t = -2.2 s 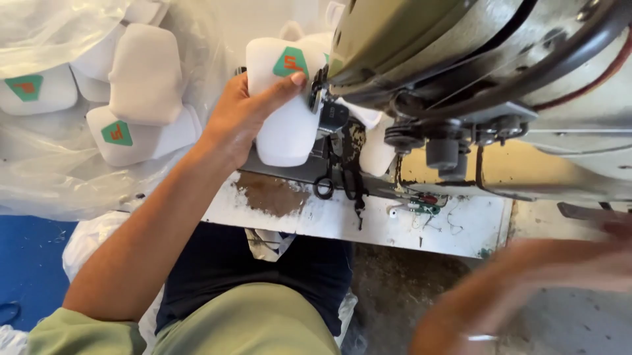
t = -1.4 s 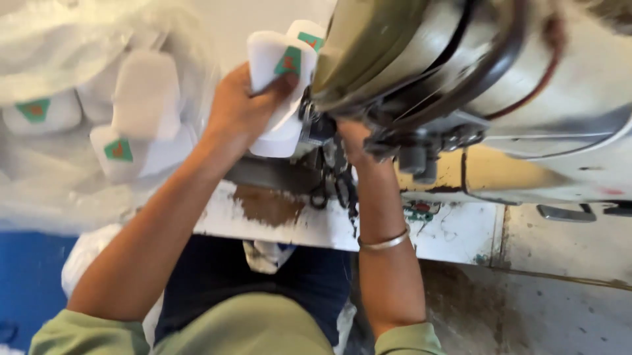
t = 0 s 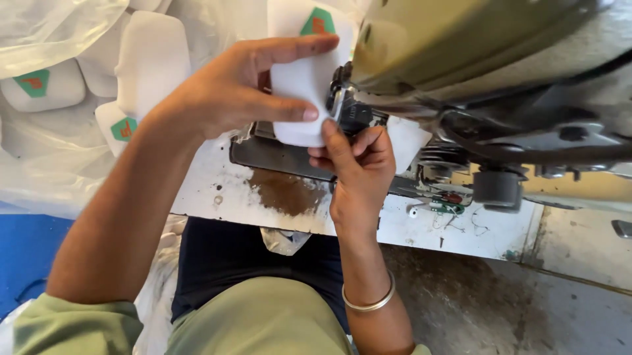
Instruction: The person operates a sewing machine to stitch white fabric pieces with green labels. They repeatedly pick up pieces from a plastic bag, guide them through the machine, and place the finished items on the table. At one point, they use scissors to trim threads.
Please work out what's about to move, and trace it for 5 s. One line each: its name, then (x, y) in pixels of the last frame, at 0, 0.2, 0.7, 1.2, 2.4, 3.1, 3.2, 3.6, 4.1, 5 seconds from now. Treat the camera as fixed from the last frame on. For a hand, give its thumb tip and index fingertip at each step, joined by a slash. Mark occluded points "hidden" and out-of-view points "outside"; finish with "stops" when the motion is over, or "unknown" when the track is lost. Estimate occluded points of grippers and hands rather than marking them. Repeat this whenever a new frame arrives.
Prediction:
white fabric piece with green label: (306, 74) (276, 69) (264, 109) (290, 99) (241, 90) stops
white fabric piece with green label: (153, 61) (153, 61) (153, 61) (153, 61) (238, 239) (287, 167) (294, 135) (294, 106) (288, 96) (255, 96)
left hand: (312, 119)/(335, 47) (322, 130)/(315, 51) (267, 138)/(253, 107) (310, 147)/(300, 108) (219, 228)/(217, 213) (331, 213)/(325, 158) (332, 189)/(320, 123) (312, 166)/(312, 95) (297, 147)/(311, 68) (242, 116)/(225, 86)
right hand: (331, 129)/(355, 148) (337, 129)/(356, 149) (338, 124)/(357, 147) (356, 158)/(381, 163) (297, 219)/(293, 199) (334, 171)/(336, 149) (344, 151)/(355, 139) (568, 206)/(618, 223) (353, 158)/(363, 152) (330, 122)/(352, 145)

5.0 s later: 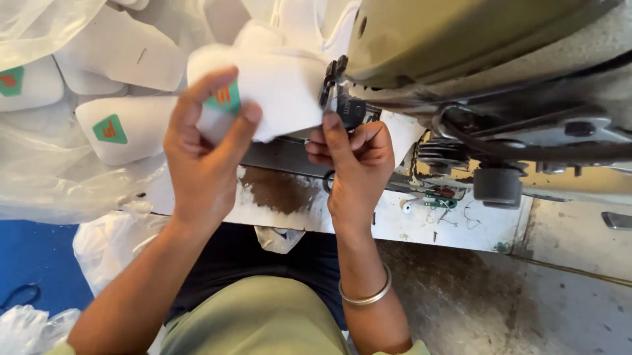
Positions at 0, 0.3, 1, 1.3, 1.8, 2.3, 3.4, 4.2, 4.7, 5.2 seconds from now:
white fabric piece with green label: (259, 94) (280, 119) (299, 90) (226, 64) stops
white fabric piece with green label: (123, 128) (123, 128) (123, 128) (141, 137) (245, 226) (291, 200) (298, 107) (265, 83) (280, 130) (295, 94)
left hand: (244, 115)/(226, 83) (299, 173)/(292, 138) (277, 118)/(281, 84) (161, 151)/(66, 122) (232, 240)/(188, 175) (309, 248)/(317, 209) (315, 159)/(313, 83) (290, 126)/(272, 79) (300, 180)/(293, 141) (305, 116)/(310, 74)
right hand: (334, 119)/(357, 142) (328, 127)/(354, 143) (540, 204)/(571, 218) (541, 228)/(562, 223) (280, 234)/(279, 204) (329, 210)/(328, 192) (517, 188)/(539, 194) (333, 129)/(357, 148) (328, 138)/(351, 150) (592, 215)/outside

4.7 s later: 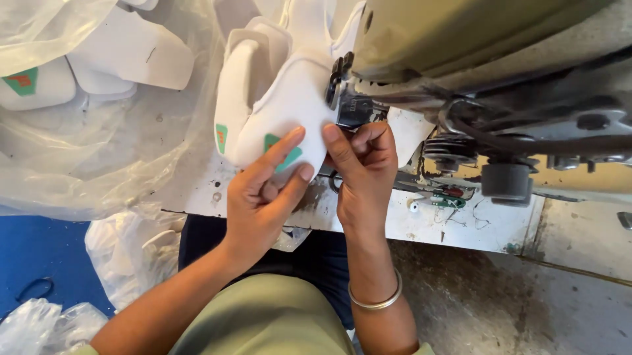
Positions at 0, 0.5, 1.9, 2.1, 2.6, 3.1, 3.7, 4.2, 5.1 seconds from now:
white fabric piece with green label: (284, 123) (299, 86) (291, 87) stops
white fabric piece with green label: (138, 51) (138, 51) (275, 191) (278, 195) (272, 196) (269, 201) (291, 209) (303, 126) (311, 75)
left hand: (304, 175)/(297, 135) (310, 109)/(315, 67) (270, 262)/(274, 219) (266, 263)/(277, 219) (269, 246)/(280, 215) (258, 252)/(274, 216) (306, 273)/(320, 228) (330, 175)/(318, 99) (305, 125)/(338, 52)
right hand: (333, 133)/(356, 144) (603, 213)/outside (303, 218)/(308, 199) (310, 234)/(321, 200) (298, 262)/(304, 257) (285, 272)/(275, 272) (324, 240)/(326, 205) (368, 152)/(388, 150) (336, 135)/(349, 145)

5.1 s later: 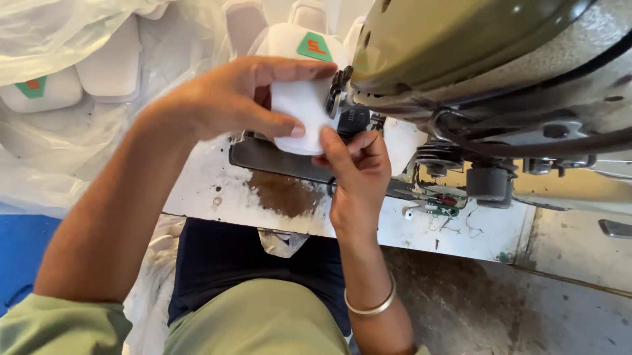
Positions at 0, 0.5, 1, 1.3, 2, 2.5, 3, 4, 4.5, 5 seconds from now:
white fabric piece with green label: (304, 87) (261, 93) (279, 128) (284, 120) (307, 103) (312, 80) (312, 80) (312, 80) hidden hidden
white fabric piece with green label: (111, 64) (111, 64) (111, 64) (111, 64) (111, 64) (152, 85) (273, 217) (293, 123) (295, 116) (295, 81)
left hand: (299, 132)/(328, 66) (302, 143)/(286, 90) (295, 179)/(291, 152) (306, 165)/(298, 125) (271, 130)/(279, 100) (147, 136)/(130, 114) (264, 235)/(285, 218) (309, 179)/(314, 108) (299, 168)/(314, 94) (295, 130)/(323, 69)
right hand: (328, 141)/(340, 150) (329, 135)/(353, 150) (326, 139)/(350, 155) (337, 149)/(360, 161) (566, 218)/(593, 230) (297, 193)/(287, 183) (299, 226)/(287, 226) (567, 213)/(623, 236) (380, 189)/(379, 189) (327, 134)/(351, 159)

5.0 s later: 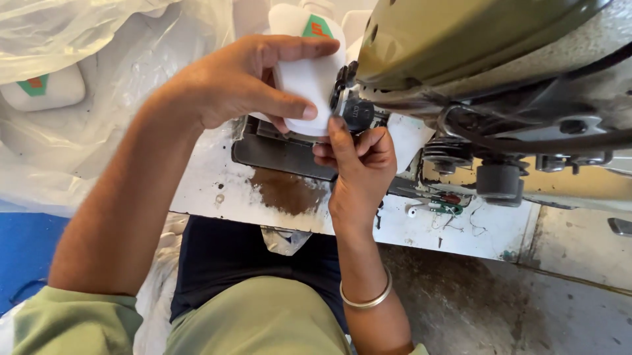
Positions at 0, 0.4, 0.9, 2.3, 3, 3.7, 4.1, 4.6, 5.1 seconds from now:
white fabric piece with green label: (306, 71) (276, 89) (296, 122) (322, 71) (322, 71) (322, 71) hidden hidden hidden
white fabric piece with green label: (43, 88) (43, 88) (43, 88) (232, 209) (298, 191) (308, 111) (314, 103) (298, 72) (274, 112)
left hand: (308, 120)/(336, 58) (279, 121)/(259, 82) (319, 174)/(312, 135) (188, 200)/(130, 148) (311, 232)/(320, 195) (332, 169)/(331, 95) (323, 152)/(333, 81) (331, 143)/(347, 82) (279, 136)/(255, 94)
right hand: (339, 125)/(361, 151) (336, 128)/(358, 149) (347, 136)/(364, 155) (279, 214)/(299, 177) (335, 205)/(327, 186) (576, 215)/(602, 227) (501, 200)/(484, 181) (347, 129)/(365, 151) (349, 127)/(366, 152)

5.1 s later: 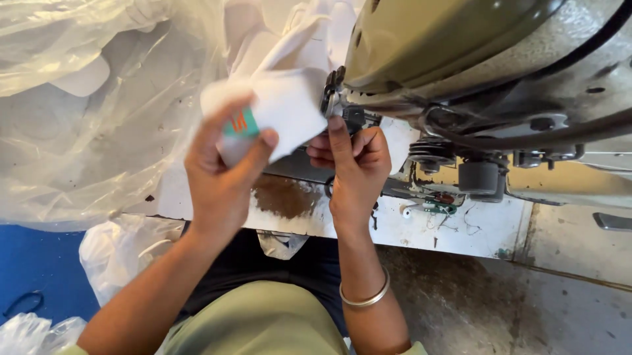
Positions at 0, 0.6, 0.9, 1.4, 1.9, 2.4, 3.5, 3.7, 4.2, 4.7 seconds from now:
white fabric piece with green label: (265, 113) (290, 101) (298, 91) (298, 91) (298, 91) (298, 91) (298, 91) (298, 91) hidden hidden
white fabric piece with green label: (83, 76) (83, 76) (83, 76) (101, 63) (243, 212) (284, 225) (296, 126) (297, 127) (305, 94) (268, 90)
left hand: (269, 137)/(245, 96) (300, 126)/(294, 88) (261, 126)/(256, 86) (103, 101)/(101, 96) (258, 239)/(257, 204) (271, 245)/(243, 188) (313, 177)/(314, 103) (311, 181)/(318, 105) (297, 143)/(332, 65) (315, 153)/(300, 86)
right hand: (339, 127)/(357, 151) (498, 176)/(529, 179) (532, 199)/(554, 212) (343, 184)/(354, 180) (289, 229)/(267, 212) (311, 243)/(309, 220) (573, 203)/(612, 217) (544, 191)/(562, 208) (336, 139)/(352, 159) (332, 136)/(356, 149)

